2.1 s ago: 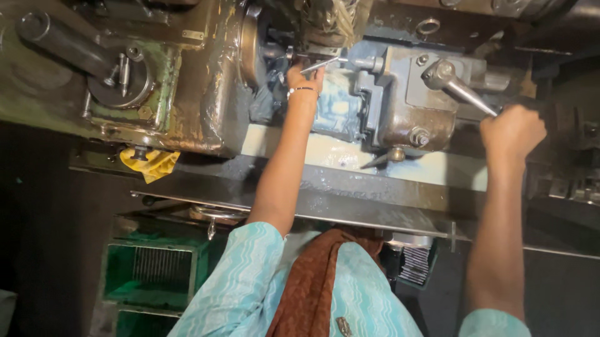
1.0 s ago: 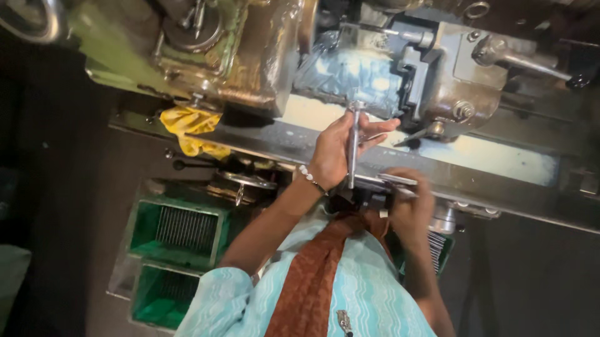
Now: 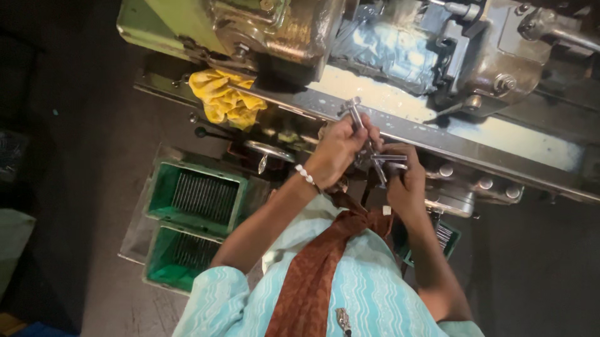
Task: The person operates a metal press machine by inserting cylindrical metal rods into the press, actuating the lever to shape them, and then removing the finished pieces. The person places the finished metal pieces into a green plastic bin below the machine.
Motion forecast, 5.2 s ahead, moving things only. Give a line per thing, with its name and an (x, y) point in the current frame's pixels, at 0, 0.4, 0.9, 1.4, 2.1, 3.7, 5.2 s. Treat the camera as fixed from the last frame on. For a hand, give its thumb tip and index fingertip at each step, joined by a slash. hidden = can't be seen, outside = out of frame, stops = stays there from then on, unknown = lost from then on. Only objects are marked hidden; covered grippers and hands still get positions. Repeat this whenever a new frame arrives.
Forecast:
steel rod: (368, 145) (298, 162) (337, 161) (284, 136) (267, 188) (255, 176) (262, 198)
round steel clamp collar: (352, 105) (306, 118) (342, 129) (290, 115) (267, 185) (255, 173) (272, 158)
left hand: (365, 128)/(370, 127) (304, 117)/(329, 129) (334, 139)/(352, 129) (300, 134)/(304, 130) (277, 182)/(268, 184) (269, 162)/(265, 177) (263, 196)/(260, 197)
right hand: (392, 163)/(386, 154) (413, 168)/(424, 151) (326, 172)/(343, 161) (435, 148)/(427, 138) (441, 170)/(451, 166) (345, 167)/(339, 162) (285, 156)/(289, 152)

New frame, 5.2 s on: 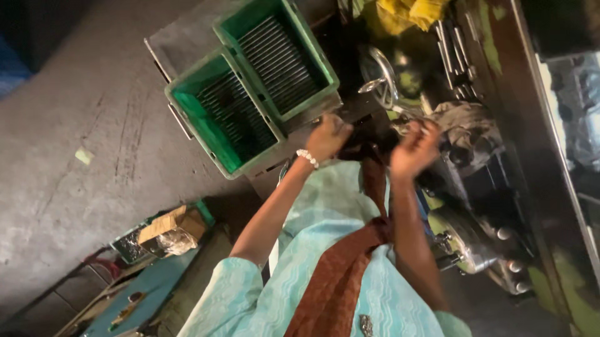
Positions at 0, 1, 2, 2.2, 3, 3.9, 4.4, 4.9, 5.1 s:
steel rod: hidden hidden (292, 135) (352, 157) (396, 199) (400, 230) (446, 187) (472, 211) (483, 207)
round steel clamp collar: (398, 112) hidden (354, 158) (364, 140) (429, 183) (406, 237) (474, 167) (500, 205) (500, 201)
small steel key wrench: hidden hidden hidden (384, 144) (437, 203) hidden hidden (508, 229) (503, 228)
left hand: (339, 126)/(333, 123) (252, 121)/(244, 103) (292, 130)/(294, 129) (357, 150)/(363, 145) (416, 170)/(424, 187) (400, 249)/(416, 227) (471, 155)/(463, 179) (498, 188)/(476, 207) (508, 224)/(496, 196)
right hand: (415, 124)/(420, 124) (426, 189)/(428, 187) (367, 163)/(370, 159) (387, 150)/(389, 148) (436, 206)/(445, 207) (414, 216)/(408, 232) (489, 217)/(504, 214) (497, 238)/(517, 247) (491, 233)/(509, 241)

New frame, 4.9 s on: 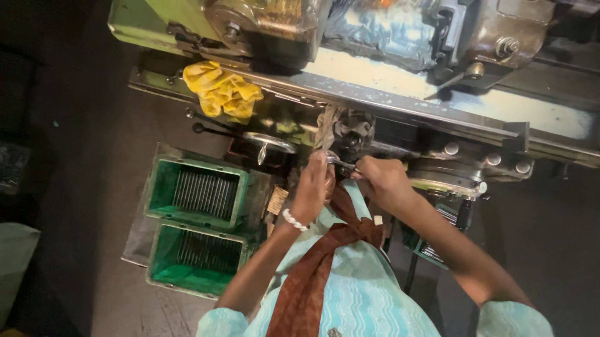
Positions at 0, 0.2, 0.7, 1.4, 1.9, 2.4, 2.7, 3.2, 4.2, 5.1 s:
steel lever with black knob: (594, 0) (594, 0) (594, 0) (594, 0) (594, 0) (594, 0) (594, 0) (594, 0) outside (593, 28)
steel rod: (327, 175) (330, 166) (333, 148) (346, 134) (357, 131) (370, 118) (388, 94) (405, 75) (407, 53) (388, 46)
round steel clamp collar: (330, 157) (332, 154) (334, 136) (359, 105) (364, 116) (374, 105) (395, 80) (415, 62) (406, 12) (388, 7)
small steel key wrench: (348, 166) (354, 166) (368, 149) (378, 124) (383, 138) (394, 127) (413, 102) (435, 84) hidden hidden
left hand: (319, 150)/(330, 170) (347, 162)/(335, 151) (359, 150)/(348, 156) (371, 111)/(346, 134) (369, 122)/(353, 142) (385, 116)/(372, 129) (404, 88)/(393, 109) (422, 68)/(404, 97) (413, 22)/(410, 24) (399, 16)/(392, 19)
right hand: (353, 176)/(362, 171) (354, 174)/(364, 169) (373, 149)/(391, 147) (381, 129)/(385, 138) (385, 142)/(386, 147) (397, 128)/(395, 132) (422, 104)/(415, 113) (443, 82)/(438, 90) outside outside

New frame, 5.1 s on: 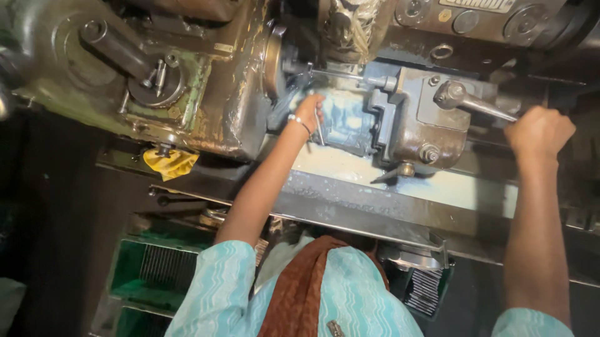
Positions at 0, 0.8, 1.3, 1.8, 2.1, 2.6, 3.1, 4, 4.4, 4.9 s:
steel lever with black knob: (486, 108) (483, 106) (472, 114) (483, 113) (485, 117) (490, 104) (460, 102) stops
steel rod: (337, 75) (337, 75) hidden hidden hidden hidden (299, 120) (208, 243) (183, 276) (166, 287)
steel rod: (319, 124) (331, 115) (336, 94) (332, 88) (337, 91) (339, 78) (325, 71) (325, 71) (325, 71) hidden
round steel clamp collar: (312, 95) (318, 92) (311, 92) (305, 91) (314, 79) (314, 71) (299, 69) (299, 69) hidden hidden
round steel clamp collar: (310, 71) (310, 71) hidden hidden hidden hidden (301, 117) (214, 235) (191, 267) (200, 284)
left hand: (326, 99)/(321, 101) (333, 92)/(328, 89) (326, 73)/(325, 70) (319, 75)/(323, 71) (331, 84)/(328, 76) (332, 76)/(332, 72) (307, 121)/(294, 126) (225, 229)/(221, 236) (201, 261)/(195, 270) (199, 278)/(191, 285)
right hand: (515, 128)/(529, 129) (516, 124)/(522, 119) (499, 142)/(511, 143) (511, 130)/(521, 128) (513, 133)/(524, 127) (520, 124)/(539, 119) (456, 271)/(456, 271) (253, 225)/(247, 228) (227, 251)/(222, 254) (225, 263)/(230, 274)

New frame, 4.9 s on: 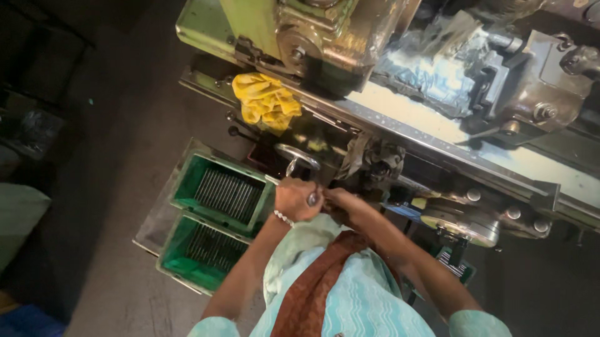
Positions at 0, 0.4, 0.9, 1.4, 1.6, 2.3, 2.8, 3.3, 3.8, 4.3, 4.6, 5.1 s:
steel rod: (291, 188) (289, 206) (295, 208) (236, 192) hidden hidden hidden hidden hidden hidden hidden hidden
steel rod: hidden hidden hidden hidden hidden hidden hidden (250, 221) (287, 220) (297, 232) (304, 235) (322, 225)
round steel clamp collar: (313, 198) (289, 174) (310, 190) (324, 198) (331, 202) (348, 212) (336, 220) (321, 208) (301, 192) (315, 211) (322, 215) (344, 224)
small steel key wrench: hidden hidden hidden hidden hidden (358, 209) (346, 206) (331, 203) (313, 198) (326, 219) (332, 224) hidden
left hand: (321, 190)/(310, 195) (280, 175)/(286, 195) (293, 199)/(295, 197) (248, 192)/(236, 182) (239, 222)/(237, 215) (210, 240)/(206, 233) (209, 239)/(205, 232) (249, 215)/(252, 217) (288, 192)/(302, 197) (306, 197)/(306, 230) (316, 204)/(318, 225) (343, 242)/(345, 220)
right hand: (323, 191)/(328, 202) (299, 186)/(303, 178) (324, 192)/(324, 188) (371, 222)/(375, 221) (372, 220)/(376, 218) (357, 210)/(361, 207) (345, 217)/(346, 215) (313, 204)/(314, 201) (316, 200)/(315, 199) (335, 220)/(327, 221) (343, 223)/(332, 223) (357, 220)/(352, 226)

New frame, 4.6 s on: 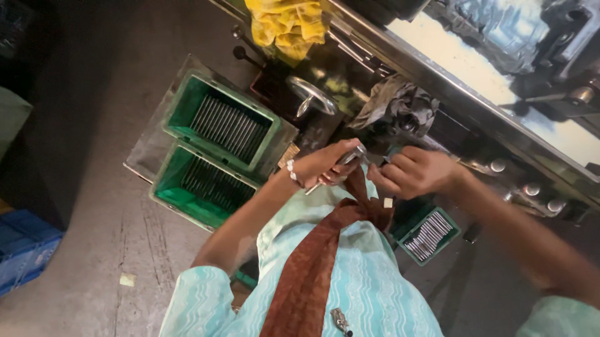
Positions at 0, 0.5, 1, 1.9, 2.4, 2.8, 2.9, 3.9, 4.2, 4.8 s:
steel rod: (333, 171) (362, 163) (363, 148) (381, 138) (378, 137) (415, 127) (437, 120) (576, 57) outside (572, 66)
round steel clamp collar: (360, 152) (383, 165) (373, 126) (390, 121) (383, 121) (430, 112) (452, 104) (595, 44) outside outside
small steel key wrench: (373, 164) hidden hidden (412, 148) (437, 159) (470, 169) (494, 156) outside outside outside
left hand: (353, 138)/(351, 163) (384, 186)/(391, 161) (379, 128)/(381, 139) (412, 136)/(396, 125) (418, 148)/(402, 139) (444, 150)/(425, 149) (465, 140)/(446, 123) outside/(584, 72) outside/(593, 64) outside
right hand: (387, 164)/(376, 162) (394, 163)/(386, 168) (434, 132)/(430, 139) (413, 154)/(427, 152) (440, 151)/(470, 151) (485, 171)/(488, 187) (502, 159)/(501, 178) outside outside outside

